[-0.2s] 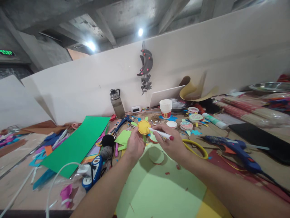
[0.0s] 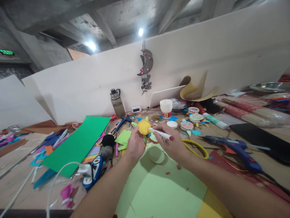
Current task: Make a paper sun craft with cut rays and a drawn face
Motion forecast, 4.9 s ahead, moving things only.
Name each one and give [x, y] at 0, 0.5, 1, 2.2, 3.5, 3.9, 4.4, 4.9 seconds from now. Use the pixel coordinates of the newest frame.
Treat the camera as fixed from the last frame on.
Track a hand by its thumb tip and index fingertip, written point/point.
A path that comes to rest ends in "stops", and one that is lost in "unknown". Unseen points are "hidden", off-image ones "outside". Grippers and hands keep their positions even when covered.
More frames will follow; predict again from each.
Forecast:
left hand: [139, 125]/[145, 120] [140, 126]/[146, 121] [142, 127]/[147, 124] [144, 127]/[148, 125] [143, 128]/[147, 126] stops

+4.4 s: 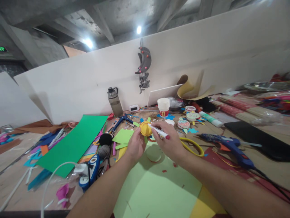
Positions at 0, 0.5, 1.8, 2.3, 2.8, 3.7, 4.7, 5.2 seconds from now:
right hand: [152, 129]/[151, 127] [152, 130]/[150, 129] [151, 132]/[150, 133] [153, 130]/[152, 132] [152, 131]/[151, 132] [152, 131]/[151, 132] [151, 132]/[149, 132] [154, 129]/[153, 128]

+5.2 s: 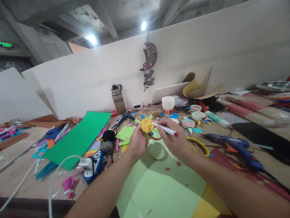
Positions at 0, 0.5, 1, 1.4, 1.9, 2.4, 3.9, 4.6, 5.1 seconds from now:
white marker with red end: [166, 129] [166, 131] [161, 134] [163, 132] [162, 132] [165, 131] [161, 133] [163, 132] [168, 128]
right hand: [158, 127]/[157, 126] [157, 128]/[155, 126] [154, 131]/[152, 130] [155, 130]/[153, 129] [155, 129]/[154, 128] [157, 128]/[156, 129] [154, 131]/[152, 131] [156, 130]/[155, 131] [160, 125]/[159, 126]

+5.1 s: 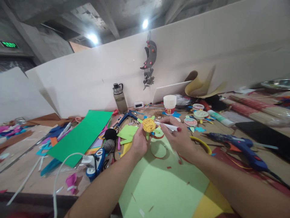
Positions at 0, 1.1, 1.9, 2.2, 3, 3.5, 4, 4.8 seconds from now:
white marker with red end: [169, 127] [169, 124] [169, 123] [171, 118] [161, 140] [166, 145] [172, 149] [172, 149]
yellow round sun face piece: [149, 125] [146, 123] [151, 124] [148, 122] [139, 116] [144, 118] [152, 120] [155, 121]
yellow sun base with paper rays: [148, 134] [145, 133] [149, 133] [146, 131] [139, 123] [143, 126] [151, 129] [150, 122]
left hand: [143, 123]/[148, 120] [141, 121]/[147, 119] [147, 124]/[148, 124] [145, 122]/[144, 121] [135, 116]/[136, 117] [140, 118]/[139, 119] [150, 121]/[148, 121] [150, 121]/[149, 121]
right hand: [162, 124]/[160, 124] [160, 121]/[159, 118] [158, 120]/[159, 116] [160, 120]/[165, 109] [160, 143]/[153, 136] [167, 156]/[157, 138] [154, 131]/[157, 111] [153, 128]/[153, 117]

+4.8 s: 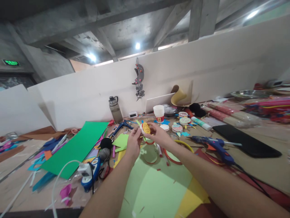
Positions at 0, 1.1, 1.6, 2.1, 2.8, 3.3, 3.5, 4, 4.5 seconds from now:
yellow sun base with paper rays: [141, 129] [142, 129] [141, 128] [140, 127] [142, 130] [146, 136] [146, 135] [140, 127] [140, 128]
right hand: [144, 134]/[145, 125] [149, 135]/[146, 123] [147, 134]/[148, 120] [149, 127]/[151, 119] [151, 126]/[149, 123] [151, 125]/[151, 124] [148, 128]/[151, 120] [145, 133]/[148, 123] [146, 133]/[147, 124]

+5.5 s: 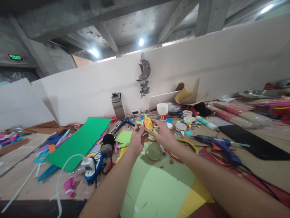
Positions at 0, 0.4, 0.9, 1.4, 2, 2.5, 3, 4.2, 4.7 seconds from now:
yellow round sun face piece: [148, 124] [149, 124] [149, 124] [149, 124] [150, 125] [152, 137] stops
yellow sun base with paper rays: [143, 125] [144, 125] [144, 125] [142, 125] [137, 125] [137, 124] [135, 124] [139, 124] [140, 124]
left hand: [144, 125]/[143, 127] [145, 126]/[144, 126] [145, 126]/[144, 126] [144, 125]/[145, 125] [133, 122]/[136, 121] [131, 122]/[135, 121] [130, 121]/[134, 122] [133, 122]/[136, 122] [135, 123]/[137, 123]
right hand: [148, 129]/[149, 120] [149, 129]/[149, 119] [149, 128]/[150, 120] [149, 126]/[151, 119] [150, 127]/[151, 123] [148, 140]/[152, 134] [168, 125]/[171, 128] unknown

